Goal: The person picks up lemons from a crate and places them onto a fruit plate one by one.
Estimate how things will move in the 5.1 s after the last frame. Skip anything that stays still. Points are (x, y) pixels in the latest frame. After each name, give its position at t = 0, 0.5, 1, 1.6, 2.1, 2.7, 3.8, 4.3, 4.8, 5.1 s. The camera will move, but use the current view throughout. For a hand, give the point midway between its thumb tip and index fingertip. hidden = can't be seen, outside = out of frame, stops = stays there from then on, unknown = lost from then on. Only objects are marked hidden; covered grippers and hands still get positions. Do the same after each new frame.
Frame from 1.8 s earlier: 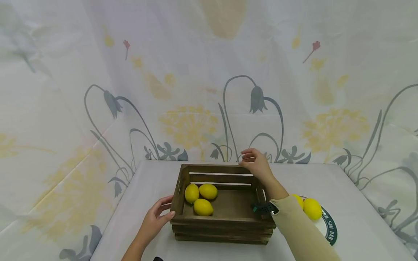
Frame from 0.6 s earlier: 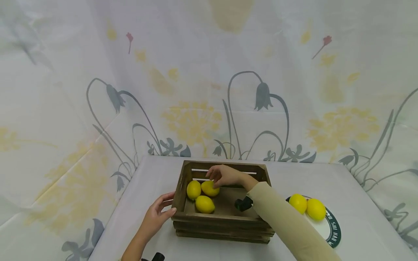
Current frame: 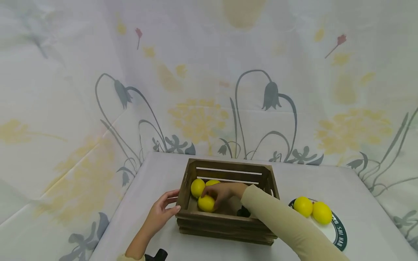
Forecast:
yellow lemon: (207, 204) (215, 205) (212, 192) (219, 173) (228, 162) (241, 160) (276, 173) (291, 182) (297, 191) (299, 194)
right hand: (210, 202) (214, 204) (212, 190) (221, 171) (231, 160) (245, 158) (279, 170) (293, 179) (299, 188) (301, 190)

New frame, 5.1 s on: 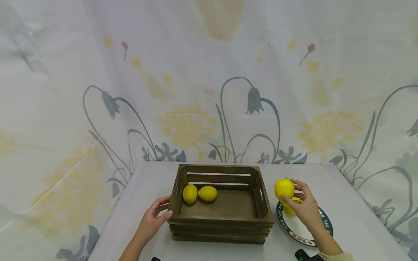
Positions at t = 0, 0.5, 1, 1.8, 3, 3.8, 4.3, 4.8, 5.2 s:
yellow lemon: (284, 190) (284, 196) (284, 206) (290, 216) stops
right hand: (286, 187) (286, 193) (285, 202) (289, 213) (296, 188) (280, 166) (265, 160) (251, 158) (240, 161)

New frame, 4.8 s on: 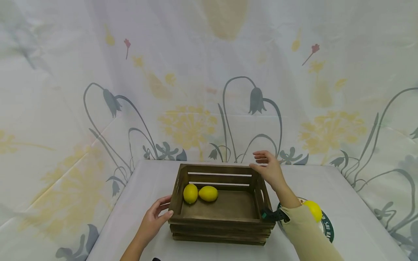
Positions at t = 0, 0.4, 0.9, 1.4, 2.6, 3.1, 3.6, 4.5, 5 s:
yellow lemon: (208, 194) (208, 194) (208, 194) (208, 194) (206, 202) (207, 196) (202, 185) (218, 169) (229, 165)
right hand: (253, 159) (241, 161) (227, 168) (217, 182) (205, 201) (208, 194) (204, 183) (221, 168) (232, 165)

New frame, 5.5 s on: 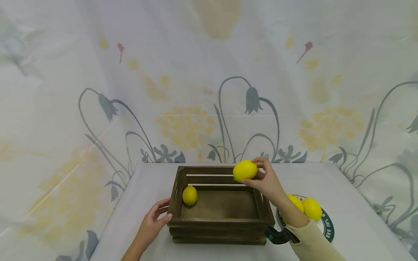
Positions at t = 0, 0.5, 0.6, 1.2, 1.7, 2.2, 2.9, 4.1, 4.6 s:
yellow lemon: (245, 171) (264, 180) (268, 182) (286, 193) (295, 202) (306, 210) (316, 221) (321, 226) (321, 226)
right hand: (249, 170) (269, 178) (272, 180) (289, 191) (298, 200) (308, 207) (318, 217) (330, 213) (323, 203)

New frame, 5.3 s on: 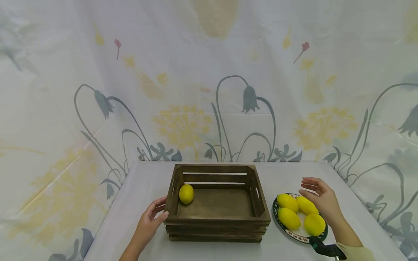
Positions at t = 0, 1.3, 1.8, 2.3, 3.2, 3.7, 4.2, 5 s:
yellow lemon: (186, 194) (186, 194) (186, 194) (186, 194) (186, 194) (186, 194) (186, 194) (200, 205)
right hand: (302, 183) (267, 159) (255, 157) (239, 158) (216, 168) (201, 180) (193, 190) (199, 200)

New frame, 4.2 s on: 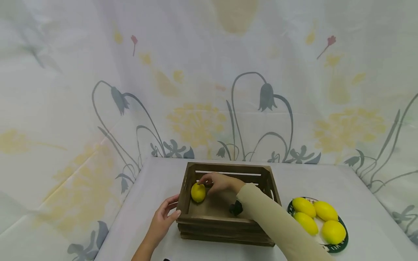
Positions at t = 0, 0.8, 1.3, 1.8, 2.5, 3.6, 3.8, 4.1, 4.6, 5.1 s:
yellow lemon: (199, 192) (212, 204) (212, 201) (208, 184) (220, 167) (276, 165) (284, 168) (297, 177) (308, 194) (319, 213)
right hand: (205, 189) (211, 199) (214, 198) (211, 182) (222, 165) (277, 161) (285, 165) (296, 173) (308, 190) (319, 208)

